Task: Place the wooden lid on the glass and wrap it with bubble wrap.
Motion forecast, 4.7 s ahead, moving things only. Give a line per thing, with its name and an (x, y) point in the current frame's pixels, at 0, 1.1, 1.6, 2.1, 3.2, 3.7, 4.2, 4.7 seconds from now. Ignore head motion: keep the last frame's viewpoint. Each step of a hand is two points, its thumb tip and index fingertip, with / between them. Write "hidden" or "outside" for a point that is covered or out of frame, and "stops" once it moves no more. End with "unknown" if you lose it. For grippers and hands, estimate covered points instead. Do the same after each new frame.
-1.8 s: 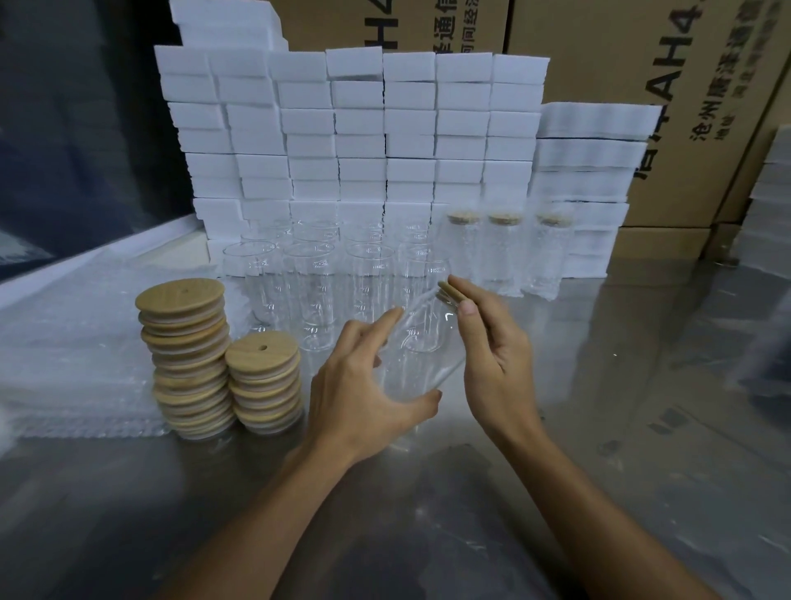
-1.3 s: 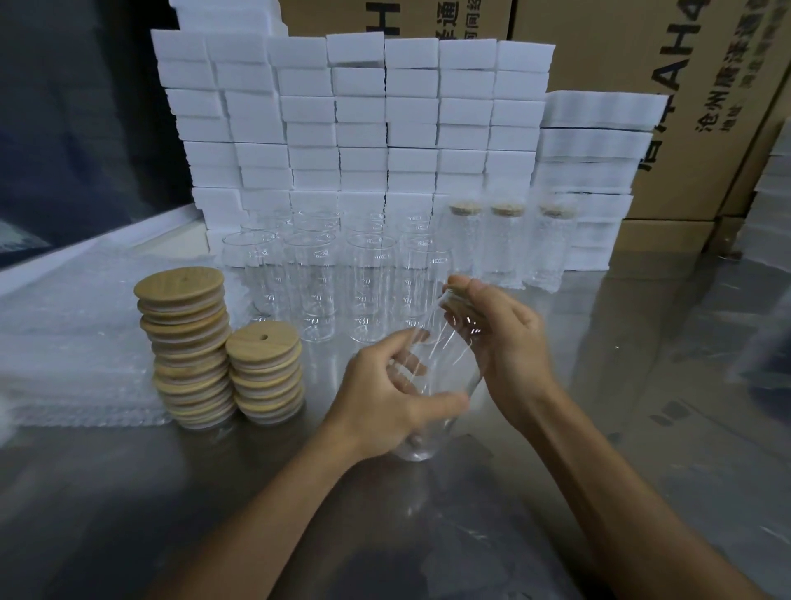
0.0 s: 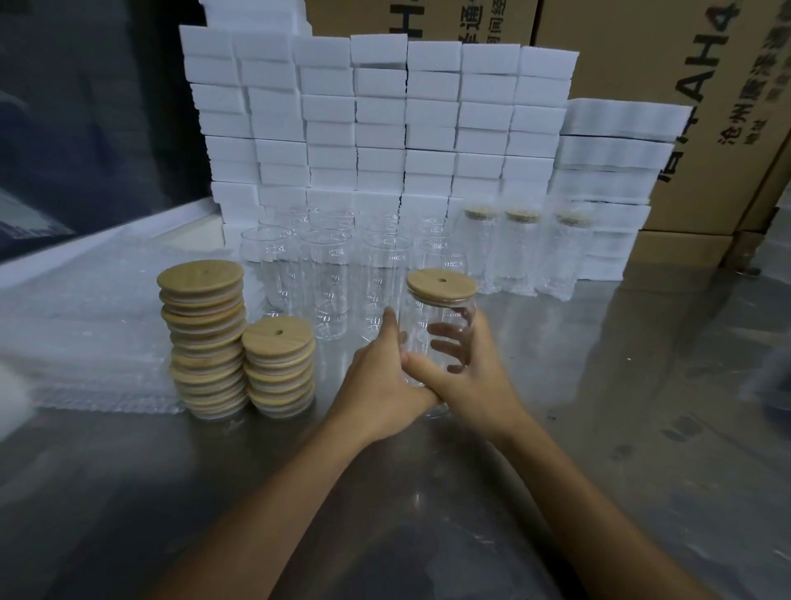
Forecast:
clear drinking glass: (435, 350) (434, 344) (434, 343) (442, 326) (442, 326) (441, 333) (542, 278) (535, 289)
round wooden lid: (441, 286) (443, 280) (442, 281) (446, 277) (446, 277) (441, 278) (591, 244) (554, 247)
bubble wrap pouch: (105, 312) (112, 315) (118, 318) (219, 207) (381, 395) (404, 380) (413, 395) (405, 387)
left hand: (442, 392)/(392, 302) (217, 274)/(181, 278) (168, 283)/(160, 287) (273, 166)/(255, 159) (385, 310)/(380, 319) (423, 300)/(382, 333) (416, 319)/(403, 348) (439, 326)/(441, 313)
right hand: (397, 361)/(439, 300) (407, 380)/(437, 323) (407, 378)/(438, 322) (492, 297)/(488, 296) (439, 325)/(441, 339) (408, 375)/(446, 318) (512, 283)/(490, 289) (530, 265)/(470, 296)

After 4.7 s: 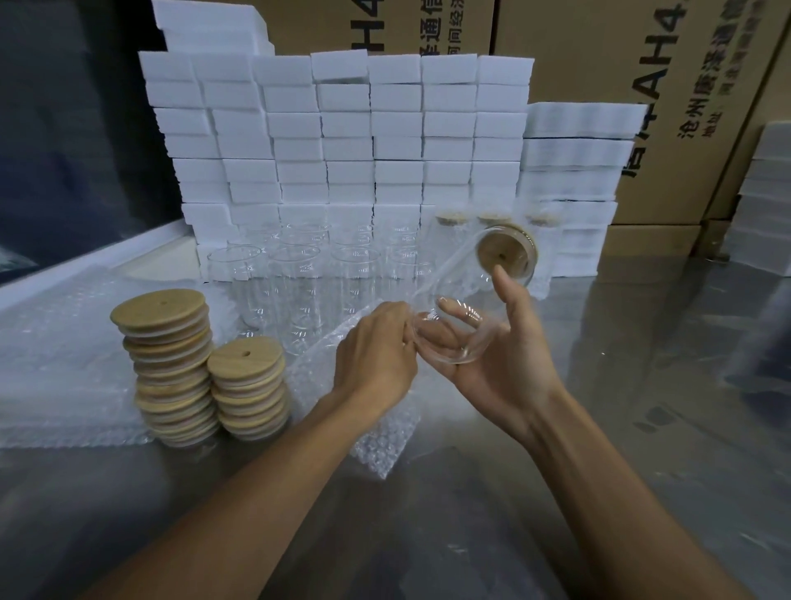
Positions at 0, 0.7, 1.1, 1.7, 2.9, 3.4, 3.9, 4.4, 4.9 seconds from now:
clear drinking glass: (470, 299) (490, 299) (474, 311) (467, 307) (449, 310) (413, 329) (405, 339) (405, 332) (396, 338)
round wooden lid: (506, 252) (536, 257) (512, 271) (513, 274) (502, 254) (455, 296) (442, 332) (441, 319) (433, 307)
bubble wrap pouch: (365, 402) (398, 393) (364, 381) (351, 377) (347, 351) (344, 339) (345, 337) (389, 338) (398, 358)
left hand: (408, 335)/(410, 322) (441, 341)/(424, 330) (434, 352)/(428, 345) (438, 386)/(439, 350) (392, 378)/(402, 324) (395, 369)/(388, 311) (388, 370)/(397, 312) (402, 365)/(390, 296) (443, 325)/(425, 248)
right hand: (482, 272)/(429, 306) (498, 271)/(439, 299) (487, 277)/(431, 315) (477, 281)/(419, 314) (420, 318)/(426, 310) (386, 363)/(396, 321) (467, 287)/(397, 312) (448, 312)/(416, 304) (429, 313)/(444, 289)

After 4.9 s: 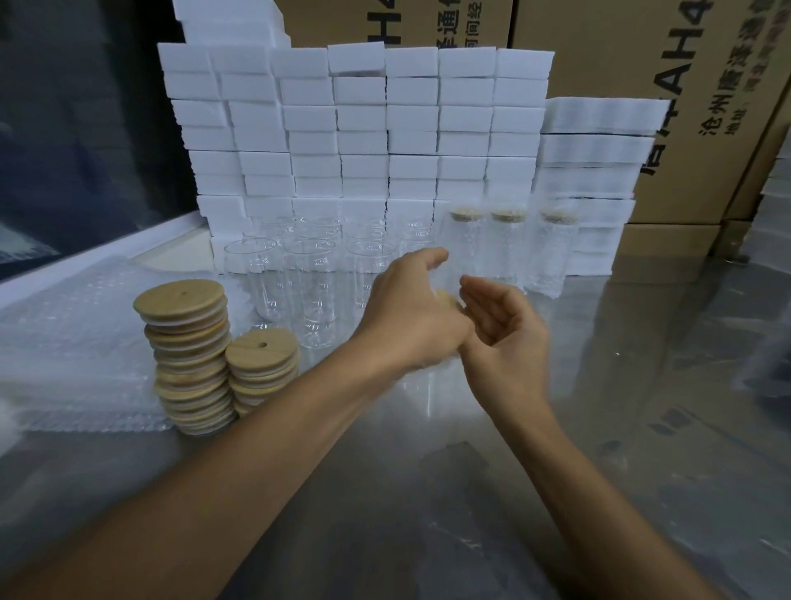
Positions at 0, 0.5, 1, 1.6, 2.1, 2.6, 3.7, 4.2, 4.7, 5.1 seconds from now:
clear drinking glass: (417, 332) (408, 339) (430, 330) (460, 348) (391, 345) (382, 356) (432, 346) (570, 292) hidden hidden
round wooden lid: (450, 303) (434, 307) (453, 296) (494, 320) (377, 273) (356, 281) (433, 274) (581, 250) hidden hidden
bubble wrap pouch: (414, 353) (404, 343) (437, 321) (460, 348) (391, 337) (379, 345) (434, 334) (579, 280) hidden hidden
left hand: (460, 321)/(442, 243) (395, 268)/(425, 241) (458, 379)/(413, 302) (484, 413)/(448, 301) (413, 324)/(391, 299) (384, 309)/(361, 273) (439, 341)/(427, 312) (469, 397)/(463, 380) unknown
right hand: (445, 309)/(462, 285) (432, 317)/(450, 279) (456, 293)/(499, 257) (529, 270)/(526, 329) (390, 361)/(386, 332) (384, 395)/(375, 354) (408, 385)/(396, 353) (533, 314)/(573, 307) unknown

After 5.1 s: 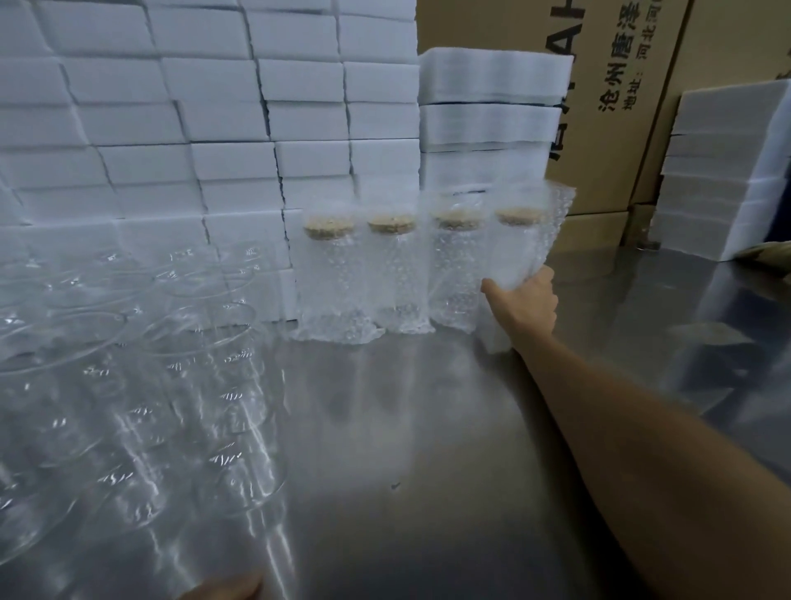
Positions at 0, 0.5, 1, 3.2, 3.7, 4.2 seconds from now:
clear drinking glass: (222, 414) (222, 414) (222, 414) hidden hidden (167, 518)

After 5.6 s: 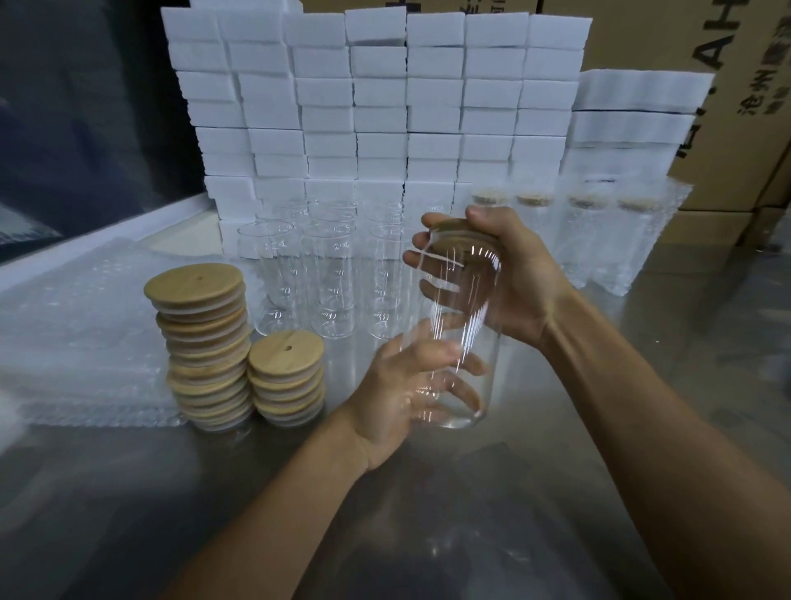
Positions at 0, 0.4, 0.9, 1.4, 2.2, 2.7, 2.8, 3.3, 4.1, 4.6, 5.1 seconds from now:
clear drinking glass: (455, 332) (461, 326) (449, 331) (437, 335) (448, 328) (449, 329) (448, 328) (448, 329) (455, 317) stops
round wooden lid: (465, 233) (469, 226) (446, 253) (438, 269) (455, 262) stops
bubble wrap pouch: (99, 322) (99, 322) (99, 322) (99, 322) (99, 322) (112, 338) (113, 337) (111, 335) (276, 222) (375, 288) (360, 309)
left hand: (467, 357)/(477, 325) (476, 344)/(488, 324) (496, 354)/(429, 302) (469, 372)/(427, 317) (318, 182)/(311, 194) (199, 282)/(197, 288) (173, 293)/(187, 303) (170, 288)/(176, 294) (325, 166)/(343, 144) (409, 346)/(426, 327) (388, 310)/(396, 323)
right hand: (458, 215)/(422, 225) (455, 211)/(421, 225) (414, 237)/(412, 243) (392, 332)/(429, 282) (415, 365)/(441, 319) (413, 363)/(442, 320) (414, 363)/(441, 320) (411, 361)/(443, 318) (501, 272)/(507, 252) (456, 270)/(464, 258) (406, 320)/(412, 320)

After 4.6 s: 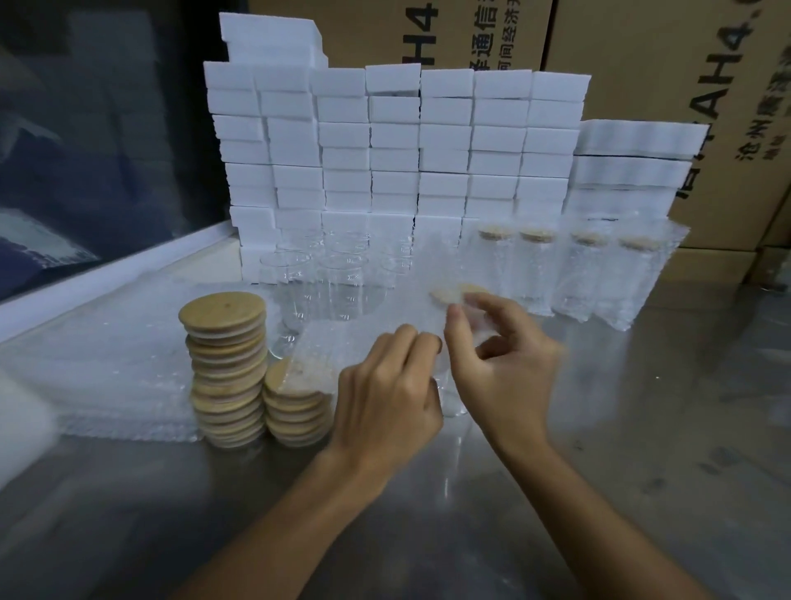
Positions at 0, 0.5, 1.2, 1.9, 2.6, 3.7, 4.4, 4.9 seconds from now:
clear drinking glass: (455, 359) (455, 359) (455, 359) (454, 348) (525, 286) (479, 307) (449, 339) (440, 349)
round wooden lid: (460, 294) (460, 294) (460, 294) (460, 292) (591, 252) (531, 247) (459, 285) (450, 309)
bubble wrap pouch: (383, 322) (368, 339) (370, 349) (396, 420) (405, 384) (403, 368) (426, 359) (424, 360)
left hand: (412, 374)/(429, 357) (394, 339)/(402, 352) (396, 347)/(404, 350) (411, 381)/(432, 389) (414, 365)/(435, 344) (411, 379)/(407, 324) (424, 379)/(414, 324) (429, 363)/(410, 306)
right hand: (457, 306)/(465, 295) (410, 350)/(416, 350) (403, 354)/(410, 350) (425, 372)/(473, 319) (500, 280)/(471, 288) (448, 315)/(447, 311) (459, 300)/(422, 288) (448, 319)/(441, 322)

